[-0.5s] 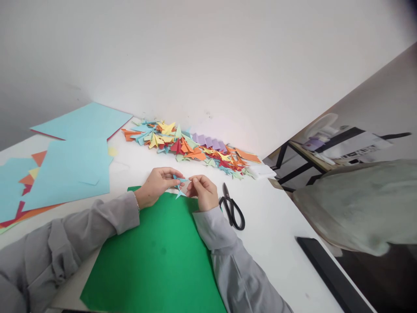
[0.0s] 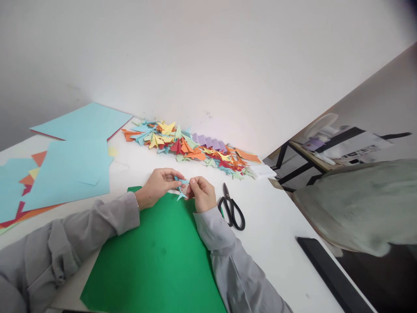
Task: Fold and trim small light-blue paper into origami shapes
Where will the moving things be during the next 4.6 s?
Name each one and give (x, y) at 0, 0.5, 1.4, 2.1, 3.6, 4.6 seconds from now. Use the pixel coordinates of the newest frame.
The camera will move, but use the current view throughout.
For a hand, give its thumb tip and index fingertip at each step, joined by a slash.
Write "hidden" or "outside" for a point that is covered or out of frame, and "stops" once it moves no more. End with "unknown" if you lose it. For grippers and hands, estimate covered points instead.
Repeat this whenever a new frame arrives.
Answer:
small light-blue origami piece: (180, 188) (180, 187) (181, 180) (184, 180) (185, 191) (185, 192)
left hand: (186, 184)/(184, 179) (186, 183)/(184, 178) (184, 180)/(185, 176) (185, 183)/(186, 180) (183, 193)/(185, 190) (184, 195)/(186, 193)
right hand: (190, 177)/(191, 185) (193, 174)/(191, 183) (187, 182)/(183, 182) (189, 181)/(185, 183) (184, 185)/(184, 184) (183, 184)/(186, 188)

